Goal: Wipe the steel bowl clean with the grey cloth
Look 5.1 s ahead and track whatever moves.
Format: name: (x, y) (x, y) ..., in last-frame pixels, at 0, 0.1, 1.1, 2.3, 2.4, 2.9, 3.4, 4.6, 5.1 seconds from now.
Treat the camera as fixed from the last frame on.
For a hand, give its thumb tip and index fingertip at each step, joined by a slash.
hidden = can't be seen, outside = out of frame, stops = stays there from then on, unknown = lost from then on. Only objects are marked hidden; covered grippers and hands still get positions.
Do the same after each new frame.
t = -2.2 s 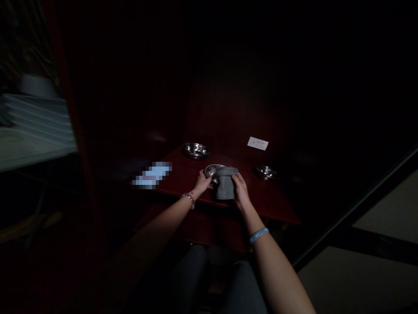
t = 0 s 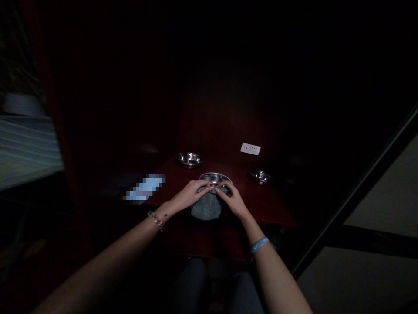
grey cloth: (207, 204) (206, 205) (211, 205) (214, 200) (214, 201) (222, 209) (220, 205) (218, 195) (217, 197)
left hand: (213, 189)/(215, 189) (213, 189)/(215, 189) (207, 192)/(203, 196) (208, 192)/(212, 189) (209, 195)/(213, 191) (216, 204)/(218, 201) (219, 194)/(221, 190) (212, 184)/(215, 186) (218, 186)/(219, 185)

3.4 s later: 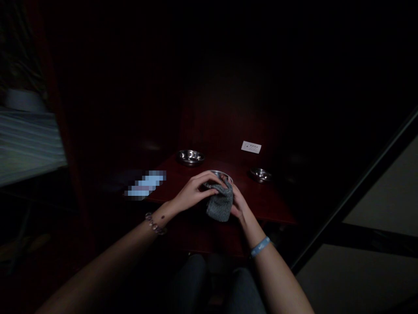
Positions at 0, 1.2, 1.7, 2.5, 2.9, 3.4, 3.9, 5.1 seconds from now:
grey cloth: (220, 201) (218, 192) (217, 194) (209, 181) (208, 183) (208, 184) (207, 184) (204, 185)
left hand: (220, 191)/(222, 187) (212, 181)/(216, 183) (219, 183)/(220, 182) (208, 173)/(207, 173) (204, 171)/(205, 169) (204, 172)/(206, 171) (205, 172)/(204, 172) (205, 174)/(206, 174)
right hand: (224, 178)/(219, 177) (223, 177)/(218, 178) (224, 177)/(219, 183) (210, 188)/(210, 177) (216, 186)/(217, 185) (216, 186)/(217, 189) (217, 185)/(218, 183) (213, 193)/(201, 175)

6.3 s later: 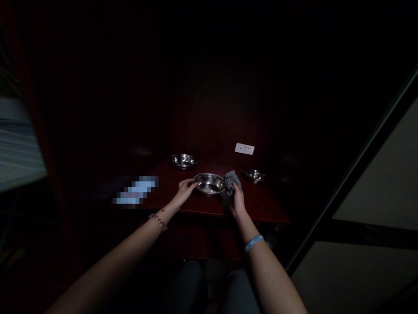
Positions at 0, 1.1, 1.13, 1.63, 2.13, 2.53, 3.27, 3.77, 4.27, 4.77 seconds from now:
grey cloth: (231, 185) (231, 185) (231, 185) (221, 184) (213, 197) (208, 201) (201, 202) (217, 197) (209, 201) (204, 201)

